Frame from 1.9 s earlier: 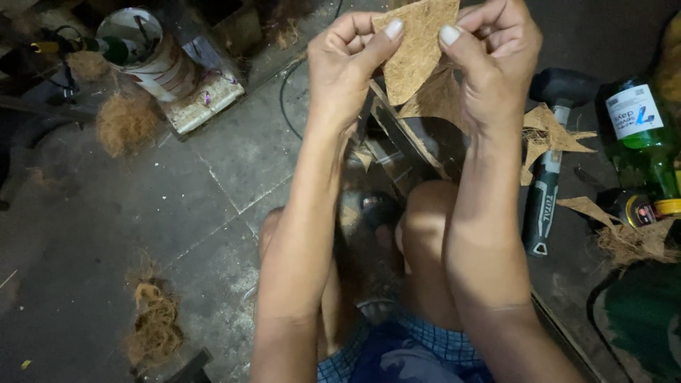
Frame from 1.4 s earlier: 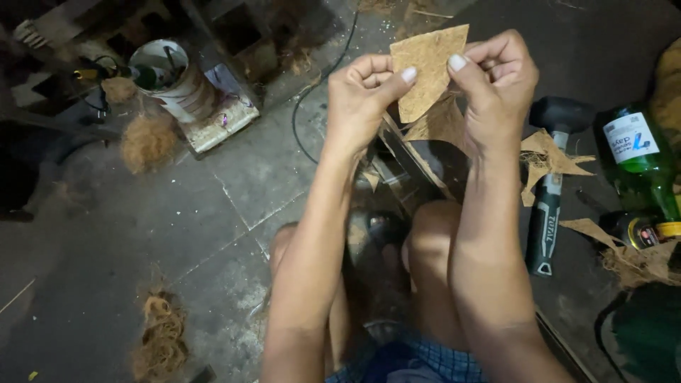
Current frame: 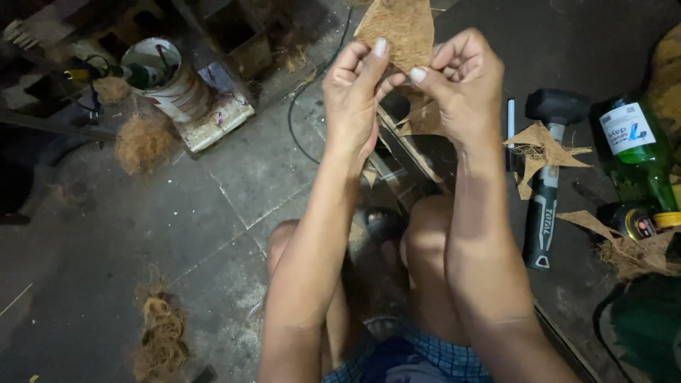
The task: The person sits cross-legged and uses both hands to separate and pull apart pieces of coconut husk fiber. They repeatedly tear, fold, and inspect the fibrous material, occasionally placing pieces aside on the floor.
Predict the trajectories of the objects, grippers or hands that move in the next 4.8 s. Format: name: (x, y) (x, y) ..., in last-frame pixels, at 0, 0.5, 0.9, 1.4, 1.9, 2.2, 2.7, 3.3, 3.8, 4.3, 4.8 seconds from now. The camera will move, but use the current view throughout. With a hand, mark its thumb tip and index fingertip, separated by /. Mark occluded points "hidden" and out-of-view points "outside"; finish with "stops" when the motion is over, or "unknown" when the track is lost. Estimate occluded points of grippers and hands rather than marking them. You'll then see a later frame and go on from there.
wing-shaped coconut fiber piece: (399, 30) (406, 33) (406, 56) (390, 48) (393, 48) (461, 62) (495, 70) (506, 76) (488, 76) (510, 83) (547, 105)
wing-shaped coconut fiber piece: (422, 115) (422, 115) (422, 115) (422, 115) (422, 115) (422, 115) (422, 115) (448, 93) (443, 95) (447, 84) (439, 73)
left hand: (385, 47)/(383, 58) (382, 53)/(363, 19) (372, 52)/(380, 60) (352, 70)/(373, 40) (352, 63)/(372, 36) (428, 58)/(446, 44) (483, 52)/(487, 55) (433, 102)/(453, 83) (427, 120)/(442, 106) (441, 126)/(456, 115) (448, 121)/(449, 110)
right hand: (411, 68)/(439, 63) (418, 70)/(443, 54) (425, 78)/(432, 68) (415, 79)/(419, 70) (450, 61)/(446, 61) (488, 82)/(486, 75) (493, 104)/(495, 97) (500, 103)/(504, 99) (478, 106)/(482, 105) (487, 111)/(495, 118) (522, 133)/(530, 129)

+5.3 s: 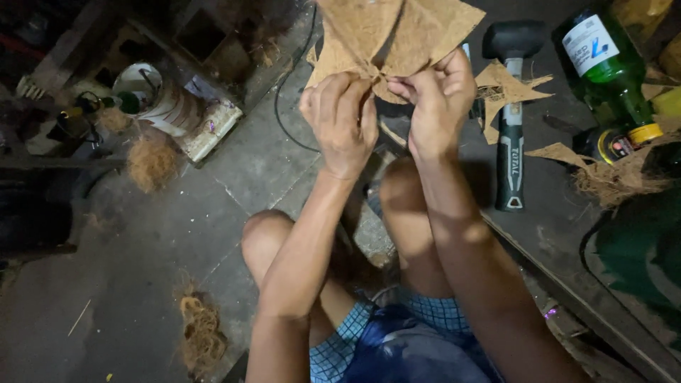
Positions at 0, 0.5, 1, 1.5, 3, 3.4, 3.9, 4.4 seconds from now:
wing-shaped coconut fiber piece: (431, 32) (426, 33) (432, 35) (400, 51) (406, 51) stops
wing-shaped coconut fiber piece: (356, 34) (351, 36) (362, 34) (347, 45) (337, 53) (339, 52) (343, 53) (334, 54)
left hand: (368, 90)/(367, 82) (372, 96)/(365, 84) (364, 92)/(368, 81) (333, 71)/(329, 58) (343, 81)/(331, 86) (346, 82)/(332, 87) (345, 83)/(333, 88) (340, 82)/(329, 85)
right hand: (414, 69)/(420, 64) (407, 68)/(415, 66) (397, 70)/(406, 60) (391, 86)/(399, 76) (393, 83)/(397, 69) (399, 85)/(401, 72) (392, 82)/(398, 72) (388, 77)/(396, 71)

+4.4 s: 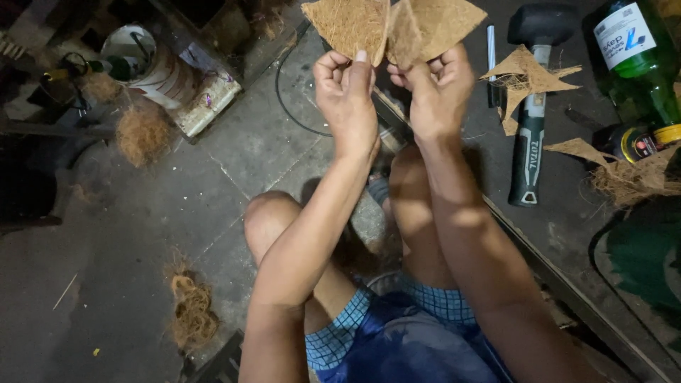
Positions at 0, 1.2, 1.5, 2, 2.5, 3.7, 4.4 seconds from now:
wing-shaped coconut fiber piece: (436, 27) (444, 26) (431, 11) (373, 1) (299, 14) (293, 18) (326, 1)
wing-shaped coconut fiber piece: (349, 26) (336, 26) (339, 25) (301, 17) (279, 22) (277, 19) (286, 12)
left hand: (359, 56)/(345, 59) (349, 52)/(340, 61) (346, 55)/(328, 46) (306, 45)/(263, 11) (302, 40)/(289, 5) (301, 50)/(297, 2) (304, 36)/(313, 22)
right hand: (410, 55)/(420, 48) (432, 49)/(441, 36) (407, 48)/(423, 65) (359, 48)/(380, 56) (304, 51)/(322, 57) (301, 49)/(319, 57) (317, 30)/(346, 41)

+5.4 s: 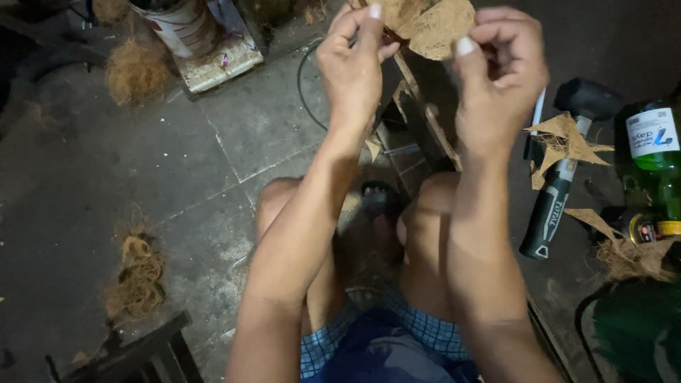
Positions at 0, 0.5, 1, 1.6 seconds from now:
wing-shaped coconut fiber piece: (442, 29) (454, 20) (451, 23) (459, 36)
wing-shaped coconut fiber piece: (396, 13) (389, 16) (386, 20) (383, 20)
left hand: (376, 15)/(388, 14) (369, 15)/(384, 22) (372, 18)/(383, 36) (360, 27)/(374, 30)
right hand: (462, 40)/(473, 36) (415, 49)/(410, 36) (408, 45)/(404, 43) (464, 69)/(488, 66)

